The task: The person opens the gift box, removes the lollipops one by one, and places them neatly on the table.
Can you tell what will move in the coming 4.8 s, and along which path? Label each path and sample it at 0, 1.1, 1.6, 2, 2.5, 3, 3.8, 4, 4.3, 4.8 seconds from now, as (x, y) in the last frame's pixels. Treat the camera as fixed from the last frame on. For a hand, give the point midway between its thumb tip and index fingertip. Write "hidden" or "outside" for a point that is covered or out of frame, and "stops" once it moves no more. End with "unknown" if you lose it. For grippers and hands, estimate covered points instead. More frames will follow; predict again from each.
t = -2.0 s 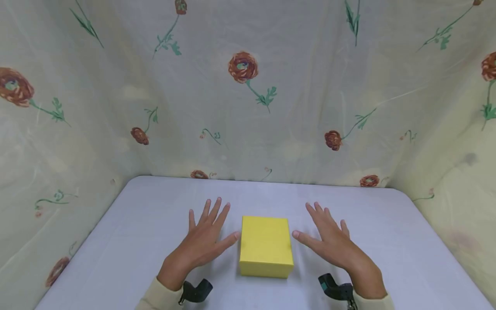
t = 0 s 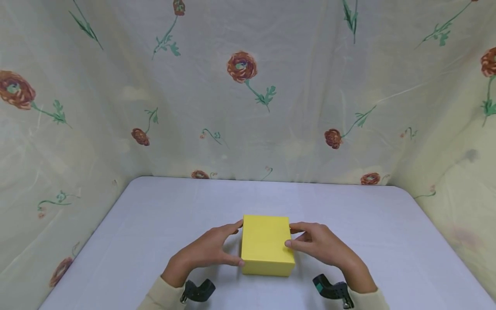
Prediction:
yellow box lid: (267, 239) (267, 239) (268, 238) (268, 237) (265, 234) (258, 229) (224, 218) (217, 218) (212, 221) (207, 221)
left hand: (252, 233) (252, 233) (252, 233) (253, 231) (251, 227) (246, 216) (212, 202) (205, 202) (200, 200) (196, 200)
right hand: (288, 229) (287, 227) (288, 227) (289, 225) (289, 221) (285, 214) (252, 205) (246, 204) (242, 200) (235, 203)

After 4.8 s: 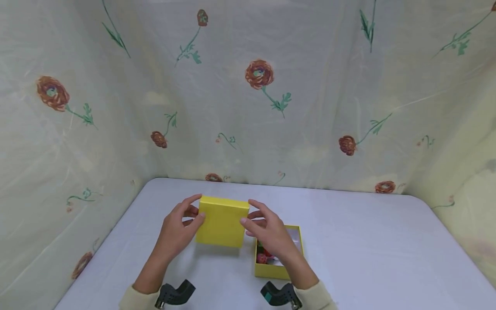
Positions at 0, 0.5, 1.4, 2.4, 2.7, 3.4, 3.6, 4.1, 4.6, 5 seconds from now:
yellow box lid: (222, 222) (216, 221) (205, 221) (202, 224) stops
left hand: (211, 201) (205, 202) (192, 216) (187, 222) (187, 224) (184, 227) (184, 227) (184, 223) (197, 220) (216, 221)
right hand: (250, 205) (243, 207) (230, 218) (221, 229) (220, 230) (220, 231) (220, 230) (221, 226) (226, 220) (239, 216)

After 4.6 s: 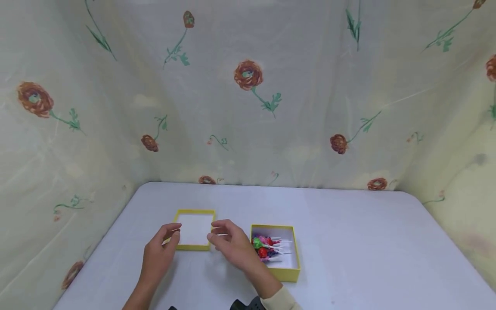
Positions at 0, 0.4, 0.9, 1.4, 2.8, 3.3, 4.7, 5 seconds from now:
left hand: (190, 223) (209, 224) (231, 226) (245, 229) (259, 239) stops
right hand: (219, 223) (231, 218) (252, 215) (262, 218) (263, 231) stops

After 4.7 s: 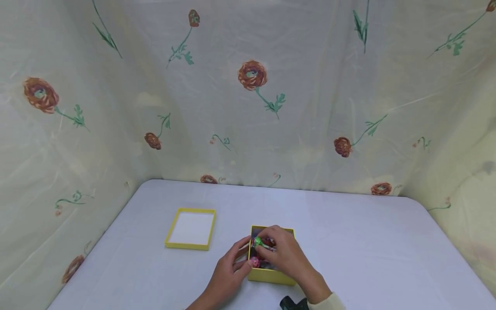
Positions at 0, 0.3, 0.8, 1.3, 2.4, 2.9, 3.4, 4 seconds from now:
green lollipop: (260, 242) (261, 239) (267, 234) (277, 229) (302, 224) (305, 226) (310, 231) (312, 240)
right hand: (262, 237) (264, 235) (267, 231) (278, 225) (299, 220) (303, 220) (308, 226) (310, 235)

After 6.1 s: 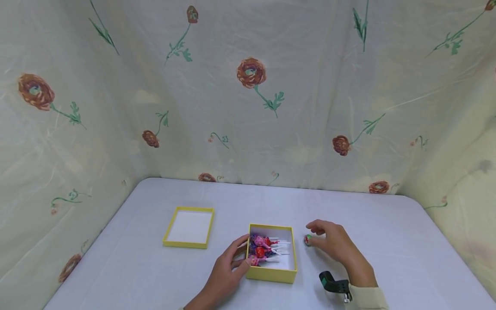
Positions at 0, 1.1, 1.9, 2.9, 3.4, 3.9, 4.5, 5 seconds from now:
right hand: (308, 228) (284, 227) (261, 233) (261, 235) (261, 236) (260, 235) (265, 232) (270, 232)

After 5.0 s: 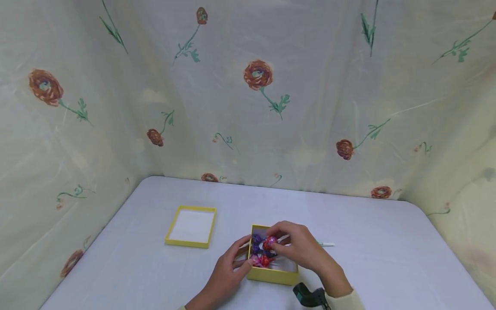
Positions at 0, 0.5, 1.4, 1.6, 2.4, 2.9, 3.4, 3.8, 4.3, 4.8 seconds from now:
pink lollipop: (272, 241) (292, 237) (316, 246) (316, 247) (314, 252) (313, 252) (311, 253) (311, 253) (312, 254) hidden
right hand: (272, 234) (290, 231) (313, 239) (313, 241) (312, 245) (311, 246) (311, 245) (311, 245) (310, 242) (300, 235)

